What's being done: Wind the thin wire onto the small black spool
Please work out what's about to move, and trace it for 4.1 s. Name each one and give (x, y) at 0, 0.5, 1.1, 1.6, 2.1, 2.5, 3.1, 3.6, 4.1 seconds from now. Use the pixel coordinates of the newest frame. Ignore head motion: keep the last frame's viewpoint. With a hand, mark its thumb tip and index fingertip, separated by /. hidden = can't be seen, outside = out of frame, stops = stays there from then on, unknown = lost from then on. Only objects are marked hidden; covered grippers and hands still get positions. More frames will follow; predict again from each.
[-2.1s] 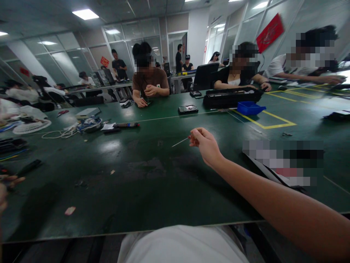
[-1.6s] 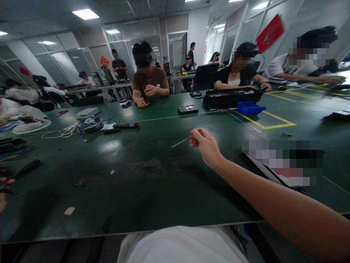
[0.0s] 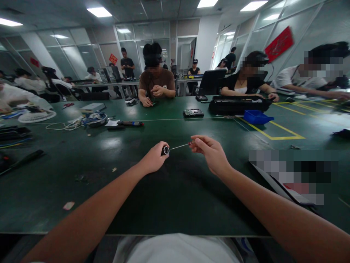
small black spool with silver rim: (165, 150) (168, 151) (168, 152) (169, 152) (171, 154) (169, 153) (169, 163) (170, 163) (167, 158)
left hand: (167, 155)/(169, 148) (172, 156)/(174, 148) (171, 157)/(174, 148) (171, 157)/(174, 149) (174, 159)/(178, 148) (172, 158)/(174, 148) (173, 169)/(174, 162) (177, 168)/(173, 164) (173, 160)/(173, 160)
right hand: (195, 139)/(191, 138) (190, 143)/(187, 142) (188, 149)/(185, 148) (188, 148)/(185, 144) (194, 138)/(193, 143) (196, 138)/(194, 142) stops

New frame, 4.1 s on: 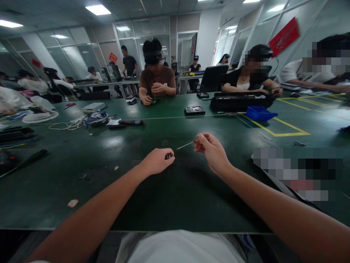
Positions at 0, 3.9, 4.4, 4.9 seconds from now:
small black spool with silver rim: (168, 156) hidden (127, 136) (171, 140)

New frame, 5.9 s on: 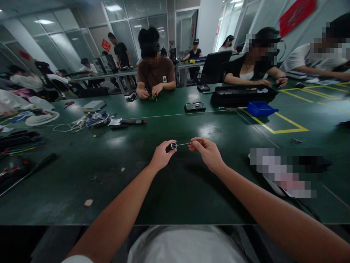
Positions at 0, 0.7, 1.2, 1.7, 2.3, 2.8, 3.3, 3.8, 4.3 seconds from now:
thin metal rod with small red handle: (186, 144) (186, 146) (187, 149) (186, 150) (189, 145) (189, 145) stops
left hand: (175, 150)/(176, 141) (175, 154)/(177, 145) (177, 155)/(179, 147) (176, 154)/(177, 146) (176, 153)/(179, 145) (176, 154)/(177, 146) (176, 154)/(176, 147) (176, 148)/(175, 146) (178, 154)/(177, 153)
right hand: (192, 141)/(190, 141) (191, 144)/(191, 147) (194, 145)/(190, 142) (192, 147)/(190, 147) (197, 136)/(194, 141) (198, 137)/(196, 140) stops

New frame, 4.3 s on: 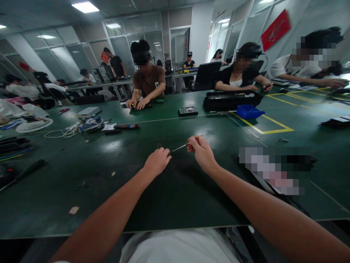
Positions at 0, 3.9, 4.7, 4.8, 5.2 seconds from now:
small black spool with silver rim: (168, 154) (71, 157) (165, 152) stops
left hand: (171, 157)/(170, 156) (73, 155)/(71, 152) (168, 156)/(169, 149) stops
right hand: (191, 138)/(188, 141) (185, 139)/(185, 145) (190, 138)/(186, 140) (188, 140)/(185, 140) (182, 146)/(181, 145)

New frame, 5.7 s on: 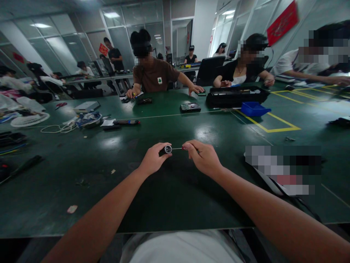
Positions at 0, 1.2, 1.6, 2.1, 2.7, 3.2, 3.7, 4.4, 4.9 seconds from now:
right hand: (186, 145)/(182, 148) (187, 145)/(182, 144) (187, 144)/(183, 147) (185, 147)/(182, 140) (189, 139)/(187, 140) (191, 138)/(189, 140) (187, 143)/(187, 144) (188, 142)/(183, 142) (192, 135)/(191, 141)

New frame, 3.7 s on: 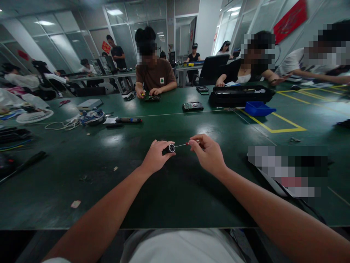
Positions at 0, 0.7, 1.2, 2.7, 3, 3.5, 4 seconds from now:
right hand: (190, 141)/(190, 143) (191, 141)/(186, 140) (196, 134)/(194, 140) (190, 143)/(187, 140) (195, 134)/(194, 140) (191, 138)/(190, 140) (189, 139)/(188, 140)

